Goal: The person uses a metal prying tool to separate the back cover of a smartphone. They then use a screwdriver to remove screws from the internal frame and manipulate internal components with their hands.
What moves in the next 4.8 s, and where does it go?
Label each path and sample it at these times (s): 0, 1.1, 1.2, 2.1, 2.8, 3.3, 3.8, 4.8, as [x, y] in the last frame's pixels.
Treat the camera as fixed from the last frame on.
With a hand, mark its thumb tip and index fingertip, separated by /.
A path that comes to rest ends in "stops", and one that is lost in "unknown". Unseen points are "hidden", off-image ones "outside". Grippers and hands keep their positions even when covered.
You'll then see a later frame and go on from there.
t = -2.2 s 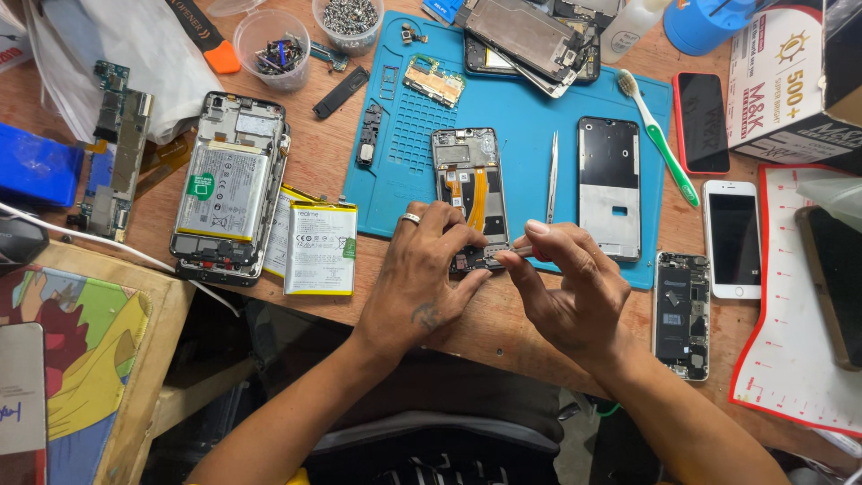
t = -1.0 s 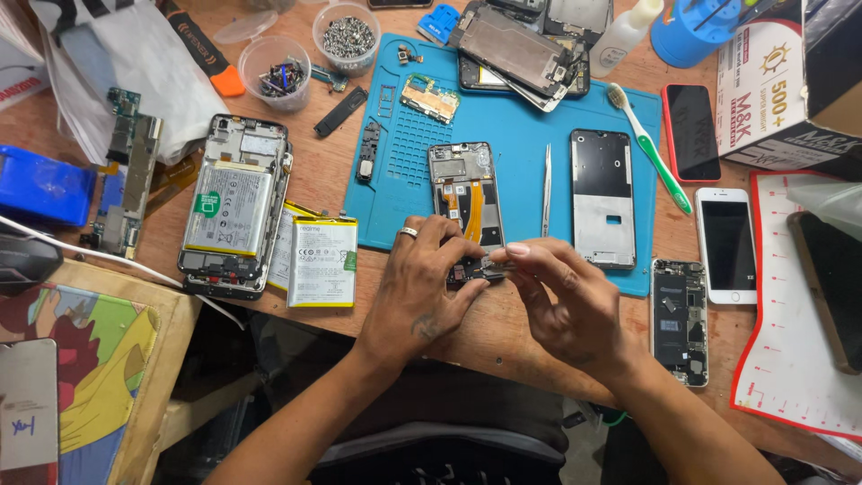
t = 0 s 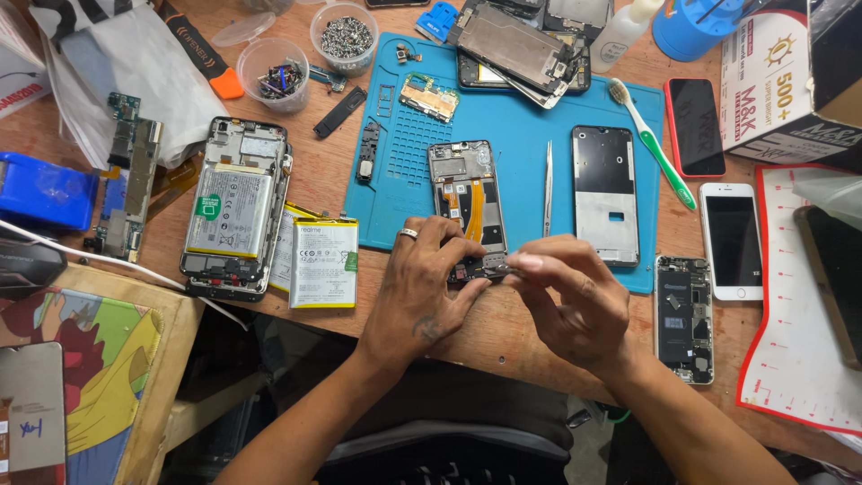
red-capped precision screwdriver: [513, 267] [520, 250] [517, 254] [533, 242] [550, 244] [558, 247] [541, 241] [501, 245]
left hand: [489, 288]/[479, 256] [487, 287]/[479, 253] [484, 286]/[480, 254] [481, 274]/[481, 259] [449, 213]/[450, 221] [339, 1]/outside [486, 271]/[471, 229] [486, 286]/[469, 254]
right hand: [508, 282]/[523, 252] [505, 276]/[540, 223] [502, 275]/[538, 223] [526, 255]/[563, 208] [537, 258]/[579, 212] [542, 259]/[588, 214] [524, 258]/[568, 211] [492, 260]/[511, 221]

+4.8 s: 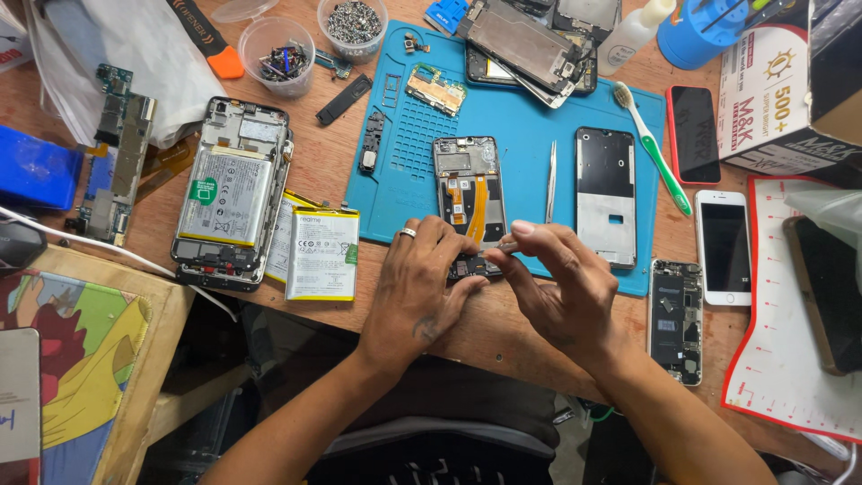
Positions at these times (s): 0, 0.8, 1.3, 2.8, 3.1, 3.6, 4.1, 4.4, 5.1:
red-capped precision screwdriver: [505, 244] [493, 240] [491, 243] [514, 243] [518, 242] [528, 240] [545, 235] [545, 234] [521, 239]
left hand: [486, 285]/[469, 252] [486, 287]/[471, 252] [483, 287]/[470, 252] [486, 288]/[471, 251] [487, 286]/[472, 253] [480, 269]/[478, 252] [485, 255]/[477, 253] [483, 249]/[475, 248] [467, 254]/[480, 237]
right hand: [494, 259]/[517, 220] [493, 258]/[498, 214] [499, 251]/[507, 213] [504, 258]/[531, 211] [501, 258]/[537, 207] [519, 249]/[567, 198] [531, 243]/[586, 195] [533, 242]/[586, 193] [508, 251]/[547, 204]

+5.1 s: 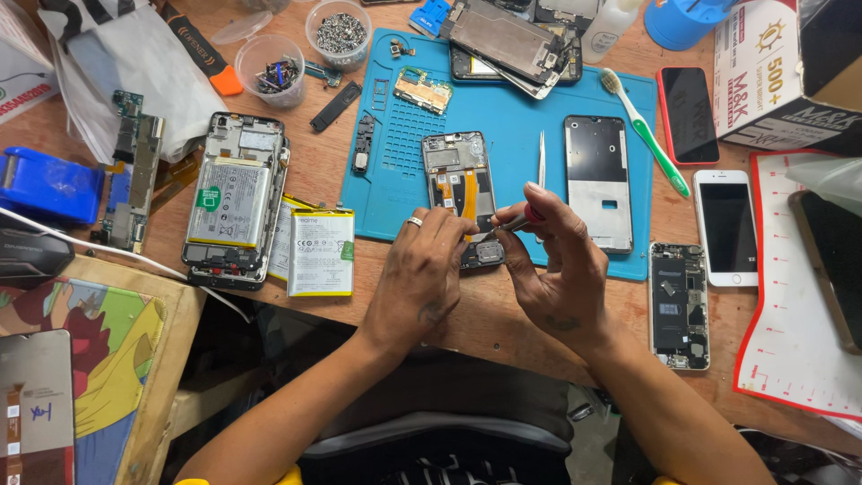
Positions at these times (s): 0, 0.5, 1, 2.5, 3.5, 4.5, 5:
red-capped precision screwdriver: [509, 226] [500, 232] [503, 231] [555, 229] [514, 246] [512, 225] [512, 228]
left hand: [460, 245]/[472, 227] [460, 245]/[470, 232] [465, 248]/[473, 235] [312, 3]/outside [472, 280]/[464, 244] [484, 275]/[481, 229] [480, 270]/[480, 228]
right hand: [499, 239]/[530, 189] [495, 253]/[512, 204] [500, 242]/[522, 196] [541, 238]/[583, 197] [503, 259]/[523, 213] [495, 242]/[518, 200] [499, 242]/[511, 204]

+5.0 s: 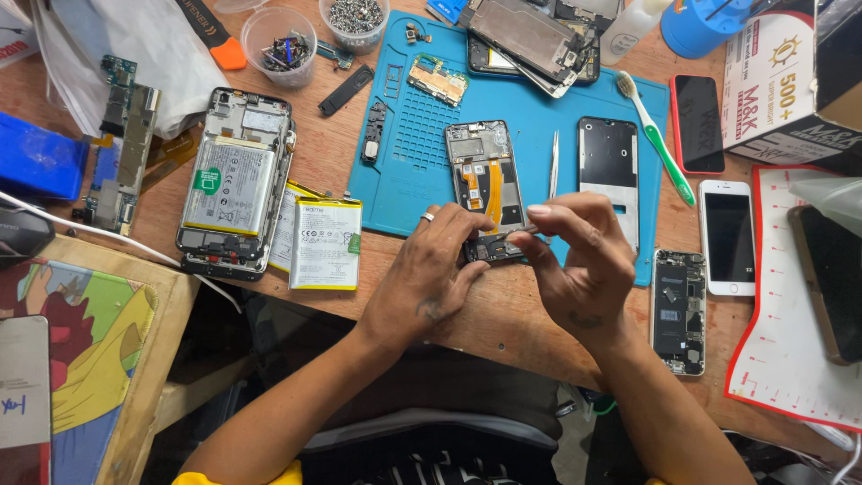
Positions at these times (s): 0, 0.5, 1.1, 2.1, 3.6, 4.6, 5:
red-capped precision screwdriver: [527, 229] [532, 225] [534, 224] [539, 220] [529, 229] [579, 231] [593, 227]
left hand: [487, 269]/[490, 227] [487, 270]/[491, 230] [490, 272]/[491, 228] [487, 261]/[486, 227] [493, 243]/[490, 237] [485, 220]/[479, 216] outside
right hand: [511, 242]/[529, 205] [526, 242]/[542, 203] [528, 241]/[549, 198] [522, 234]/[565, 184] [516, 237]/[544, 189] [567, 235]/[623, 193] [572, 233]/[624, 190]

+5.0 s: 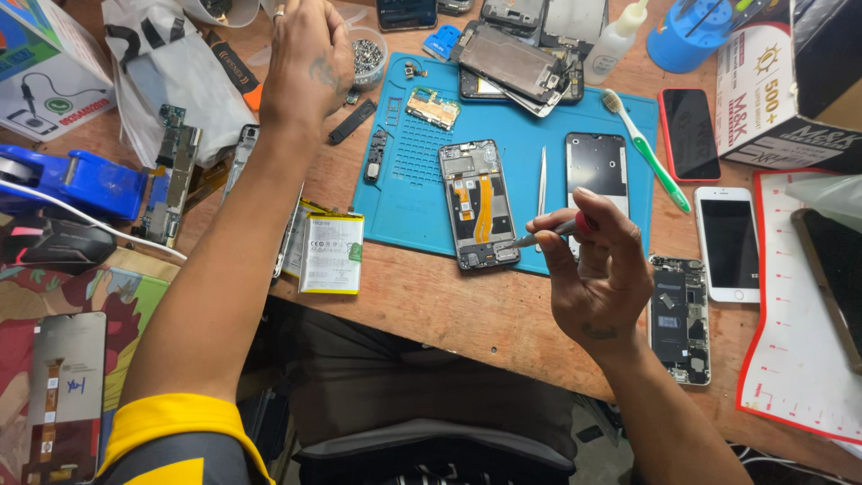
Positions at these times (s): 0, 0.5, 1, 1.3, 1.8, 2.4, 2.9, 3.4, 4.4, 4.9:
red-capped precision screwdriver: [555, 232] [546, 232] [544, 231] [538, 233] [516, 236] [485, 236] [468, 228] [475, 229] stops
left hand: [339, 29]/[330, 30] [334, 14]/[326, 15] [345, 46]/[343, 47] [362, 56]/[368, 50] [477, 278]/[456, 237] [471, 280]/[458, 249] stops
right hand: [540, 239]/[576, 195] [534, 238]/[568, 195] [532, 237]/[566, 193] [530, 241]/[561, 198] [506, 246]/[527, 207] [477, 241]/[491, 203] [475, 240]/[472, 194] [487, 234]/[484, 192] [473, 246]/[476, 207] [488, 237]/[488, 197]

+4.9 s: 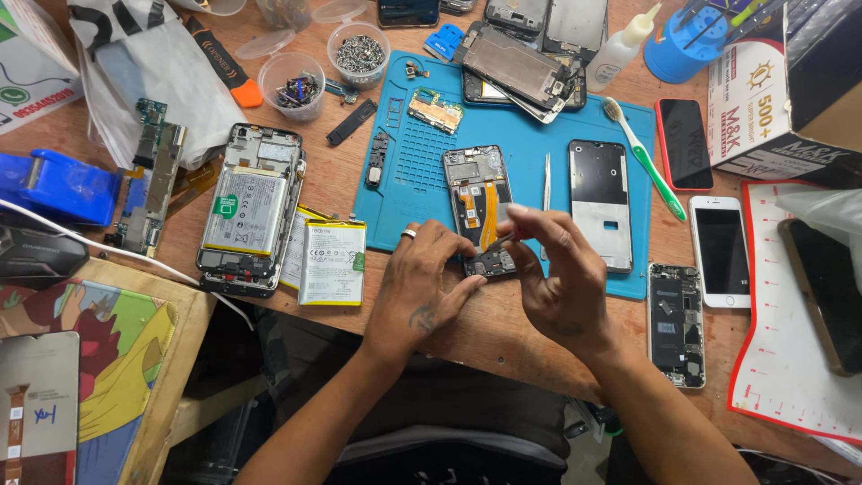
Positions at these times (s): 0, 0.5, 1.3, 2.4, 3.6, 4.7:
red-capped precision screwdriver: [498, 242] [504, 234] [548, 227] [510, 240] [475, 243] [479, 250]
left hand: [485, 283]/[470, 254] [482, 284]/[467, 254] [468, 233]/[461, 230] [487, 293]/[476, 244] [480, 280]/[467, 241] [484, 279]/[476, 251]
right hand: [505, 246]/[511, 206] [494, 252]/[524, 195] [526, 243]/[576, 193] [500, 254]/[531, 207] [470, 252]/[478, 218] [476, 261]/[478, 229]

